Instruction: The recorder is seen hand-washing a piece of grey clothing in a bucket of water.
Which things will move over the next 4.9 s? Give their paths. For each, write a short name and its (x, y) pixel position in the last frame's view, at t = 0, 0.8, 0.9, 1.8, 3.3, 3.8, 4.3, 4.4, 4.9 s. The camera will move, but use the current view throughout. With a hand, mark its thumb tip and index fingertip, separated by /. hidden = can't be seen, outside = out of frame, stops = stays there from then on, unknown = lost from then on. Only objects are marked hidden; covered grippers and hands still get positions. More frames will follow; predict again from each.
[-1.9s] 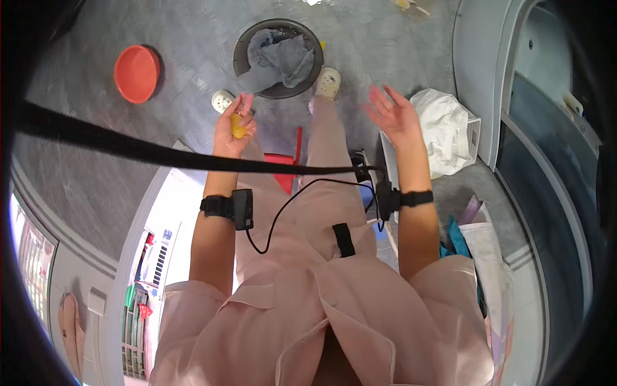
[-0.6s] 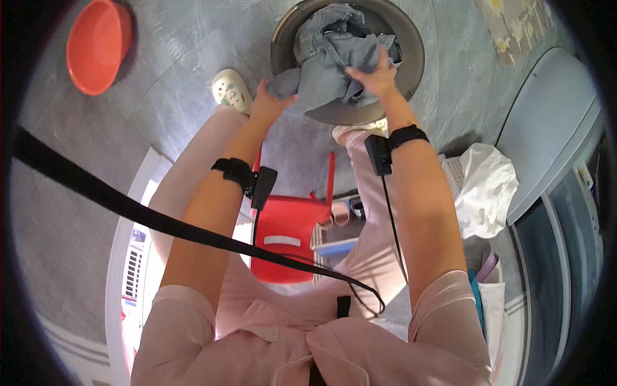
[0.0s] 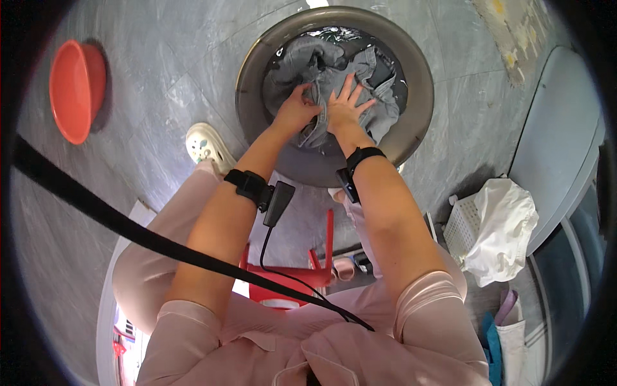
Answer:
grey garment: (330, 85) (311, 121) (319, 128) (333, 128) (322, 103) (319, 86) (317, 97) (327, 111) (362, 141)
left hand: (322, 109)/(308, 86) (283, 134)/(278, 136) (290, 141)/(288, 143) (287, 124)/(288, 124) (294, 112)/(285, 69) (294, 108)/(308, 62) (312, 101)/(311, 69) (327, 115)/(319, 83) (364, 189)/(372, 164)
right hand: (334, 119)/(334, 87) (333, 122)/(344, 97) (342, 122)/(355, 94) (335, 145)/(335, 112) (311, 106)/(337, 72) (300, 104)/(311, 68) (319, 97)/(325, 77) (330, 105)/(333, 88) (377, 122)/(380, 105)

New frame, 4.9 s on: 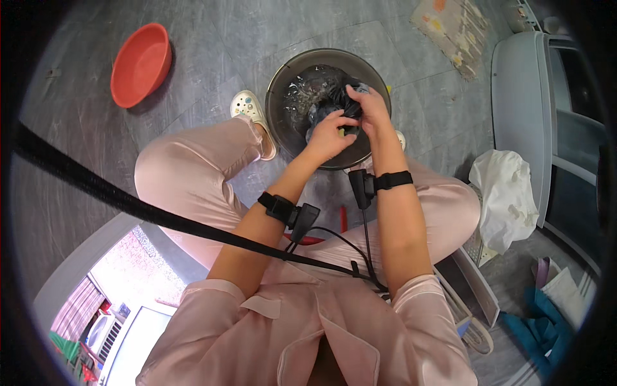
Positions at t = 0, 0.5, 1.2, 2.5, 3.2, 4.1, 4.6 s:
grey garment: (342, 104) (358, 84) (336, 116) (342, 97) (325, 109) (320, 119) (326, 88)
yellow soap bar: (341, 131) hidden hidden (282, 91) hidden hidden (283, 113)
left hand: (352, 139)/(354, 122) (334, 92)/(327, 95) (333, 114)/(330, 91) (310, 67)/(312, 47) (311, 120)/(310, 86) (322, 106)/(315, 102) (286, 90)/(292, 91)
right hand: (347, 87)/(349, 84) (390, 78)/(374, 68) (348, 110)/(365, 112) (379, 83)/(385, 65) (323, 118)/(341, 86) (329, 119)/(336, 107) (319, 115)/(322, 104)

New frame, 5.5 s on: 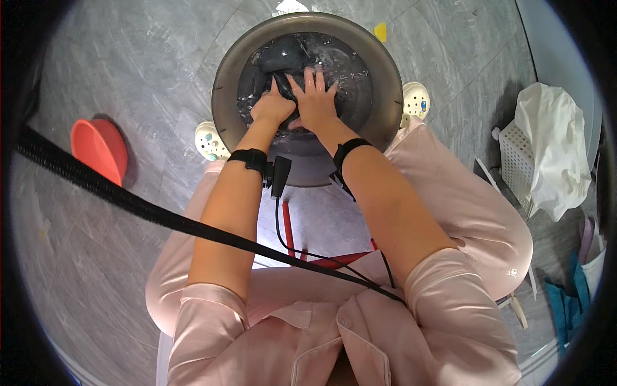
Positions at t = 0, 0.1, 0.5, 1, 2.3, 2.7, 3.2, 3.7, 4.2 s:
grey garment: (288, 72) (291, 72) (303, 98) (296, 113) (297, 100) (325, 113) (325, 113) (303, 98) (303, 98)
yellow soap bar: (269, 120) (271, 119) (279, 114) (270, 152) hidden (286, 138) (328, 124) hidden hidden
left hand: (288, 104)/(270, 73) (291, 100)/(271, 72) (294, 96)/(285, 73) (286, 130)/(280, 115) (283, 107)/(286, 109) (280, 107)/(296, 106) (269, 110)/(285, 110) (305, 130)/(288, 82) (298, 121)/(283, 82)
right hand: (294, 125)/(288, 77) (297, 121)/(292, 74) (311, 102)/(311, 71) (314, 120)/(312, 104) (331, 98)/(327, 69) (268, 153)/(275, 124) (327, 114)/(319, 102) (320, 78)/(321, 72) (317, 85)/(328, 78)

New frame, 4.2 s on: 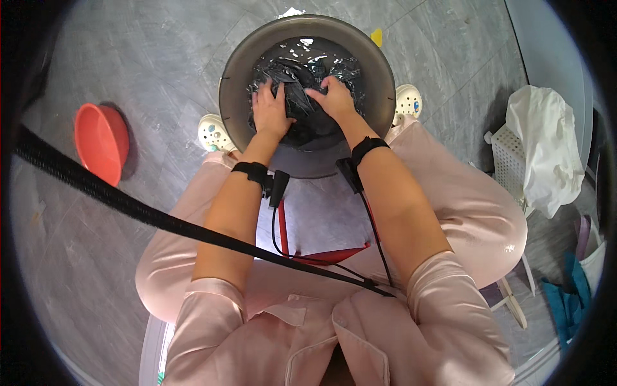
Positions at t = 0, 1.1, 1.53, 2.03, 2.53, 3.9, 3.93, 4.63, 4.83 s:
grey garment: (300, 96) (295, 236) (282, 145) (286, 190) (304, 181) (308, 187) (303, 184) (242, 238) (256, 194)
yellow soap bar: hidden (329, 115) (352, 133) hidden hidden (307, 99) (303, 99) (286, 210) hidden
left hand: (294, 121)/(281, 84) (253, 106)/(279, 119) (249, 86)/(268, 78) (307, 120)/(293, 109) (301, 155)/(300, 146) (274, 117)/(278, 100) (267, 113)/(272, 97) (254, 107)/(269, 92) (274, 112)/(287, 90)
right hand: (313, 87)/(323, 81) (283, 123)/(282, 106) (322, 147)/(324, 124) (270, 88)/(306, 86) (323, 87)/(330, 75) (284, 119)/(306, 80) (280, 121)/(302, 81) (280, 231)/(272, 193) (299, 183)/(292, 140)

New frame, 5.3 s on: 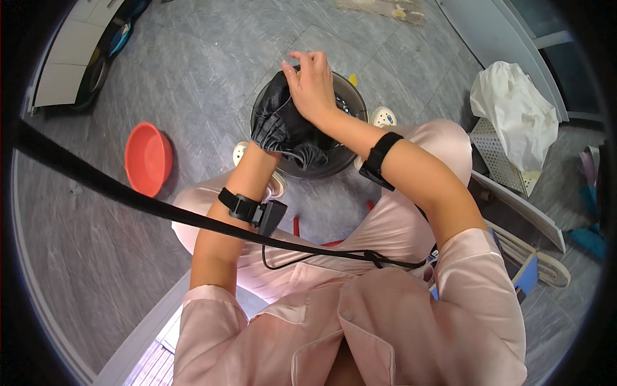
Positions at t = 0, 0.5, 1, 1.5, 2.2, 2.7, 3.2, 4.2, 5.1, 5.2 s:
grey garment: (283, 124) (273, 135) (282, 127) (281, 135) (284, 132) (284, 129) (279, 137) (280, 120) (281, 135) (273, 144)
left hand: (308, 101)/(303, 82) (264, 97)/(276, 86) (289, 106)/(293, 98) (296, 105)/(298, 96) (308, 115)/(302, 90) (306, 128)/(297, 97) (308, 131)/(299, 98) (296, 115)/(291, 94) (301, 130)/(298, 123) (298, 139)/(296, 131)
right hand: (272, 75)/(282, 59) (262, 88)/(261, 86) (288, 68)/(288, 70) (271, 86)/(274, 90) (283, 78)/(283, 81) (251, 111)/(248, 106) (262, 98)/(261, 94) (289, 77)/(293, 83) (277, 74)/(281, 73) (259, 100)/(264, 94)

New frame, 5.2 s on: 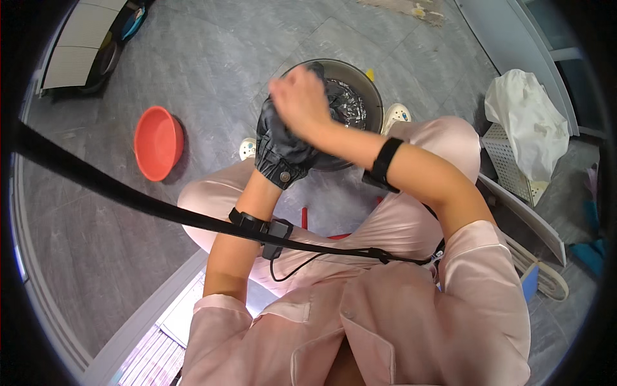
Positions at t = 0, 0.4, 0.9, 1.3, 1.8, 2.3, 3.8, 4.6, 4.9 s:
grey garment: (286, 135) (294, 135) (300, 132) (295, 135) (305, 129) (290, 139) (301, 124) (298, 117) (288, 132)
yellow soap bar: hidden hidden hidden hidden hidden hidden (349, 102) (319, 124) (305, 134)
left hand: (313, 131)/(311, 123) (322, 122)/(322, 116) (332, 125)/(337, 119) (322, 121)/(332, 114) (312, 111)/(321, 94) (294, 125)/(303, 110) (310, 121)/(314, 106) (317, 127)/(315, 113) (320, 135)/(317, 125)
right hand: (275, 89)/(280, 84) (287, 95)/(285, 82) (296, 108)/(293, 100) (295, 114)/(287, 101) (308, 86)/(305, 77) (282, 126)/(278, 110) (324, 83)/(326, 94) (309, 79)/(324, 62) (292, 144)/(305, 136)

